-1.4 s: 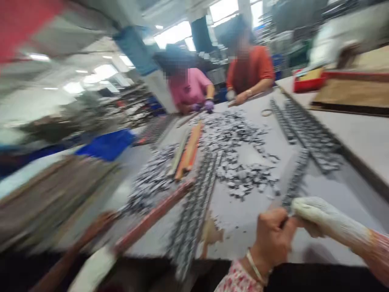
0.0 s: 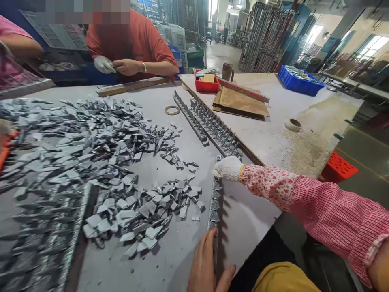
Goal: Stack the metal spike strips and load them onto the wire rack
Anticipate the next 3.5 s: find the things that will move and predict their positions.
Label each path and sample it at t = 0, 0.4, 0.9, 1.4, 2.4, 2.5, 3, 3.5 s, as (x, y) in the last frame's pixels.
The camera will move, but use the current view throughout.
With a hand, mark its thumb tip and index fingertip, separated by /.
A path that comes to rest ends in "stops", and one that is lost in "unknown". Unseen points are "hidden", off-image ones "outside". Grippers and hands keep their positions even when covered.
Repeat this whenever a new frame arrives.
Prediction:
metal spike strip: (215, 213) (214, 233) (226, 247) (226, 247) (215, 210) (215, 212) (215, 230) (224, 254)
small gray metal piece: hidden (181, 215) (225, 283) (221, 236) (218, 169) (217, 169) hidden hidden
small gray metal piece: hidden hidden hidden hidden hidden hidden (194, 208) (213, 233)
left hand: (221, 259)/(215, 230) (181, 215)/(181, 219) (224, 286)/outside (220, 246)/(220, 255) (222, 254)/(216, 226) (222, 257)/(214, 227) (194, 208)/(194, 210) (210, 243)/(205, 246)
right hand: (213, 172)/(221, 173) (220, 167)/(228, 171) (218, 260)/(226, 270) (219, 227)/(227, 242) (213, 168)/(222, 168) (214, 169)/(222, 168) (224, 160)/(230, 168) (218, 224)/(223, 240)

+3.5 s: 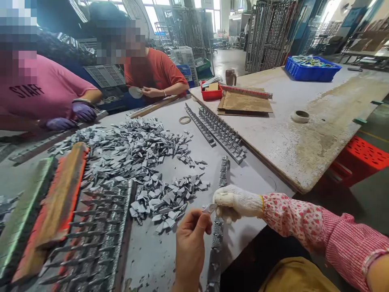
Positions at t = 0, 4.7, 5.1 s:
metal spike strip: (218, 223) (215, 150) (216, 146)
metal spike strip: (200, 125) (200, 125) (209, 145)
left hand: (206, 213)/(206, 219) (226, 170)/(215, 170) (236, 173)/(214, 159)
right hand: (213, 201)/(218, 214) (235, 179)/(233, 168) (237, 155)/(242, 147)

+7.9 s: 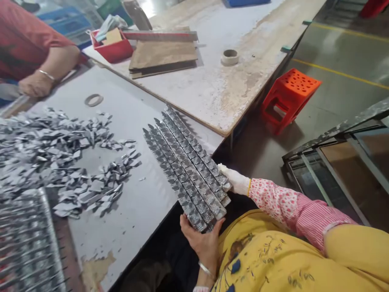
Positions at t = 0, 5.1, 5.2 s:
metal spike strip: (174, 182) (344, 129) (340, 132)
metal spike strip: (184, 173) (358, 127) (357, 130)
pair of metal spike strips: (196, 158) (373, 131) (370, 136)
left hand: (219, 215)/(180, 215) (343, 127)/(337, 133) (340, 127)/(336, 134)

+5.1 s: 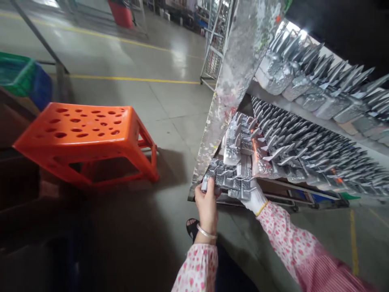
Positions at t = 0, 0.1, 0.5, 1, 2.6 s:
left hand: (210, 180)/(210, 182) (208, 181)/(211, 183) (205, 187)/(211, 188) outside unknown

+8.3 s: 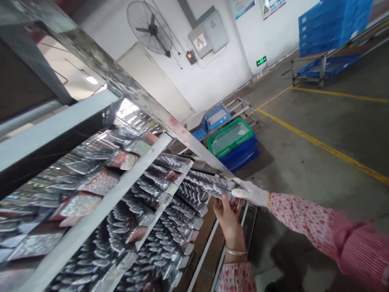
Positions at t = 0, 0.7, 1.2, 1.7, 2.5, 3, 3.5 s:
pair of long metal spike strips: (208, 183) (209, 187) (211, 186) (202, 184) (196, 179) hidden hidden
left hand: (224, 195)/(221, 194) (211, 212)/(207, 200) (207, 202)/(202, 195) (207, 202)/(202, 195) unknown
right hand: (233, 193)/(228, 183) (226, 221)/(230, 185) (232, 206)/(232, 186) (209, 203)/(210, 182) (199, 194)/(204, 177) (219, 206)/(221, 194) unknown

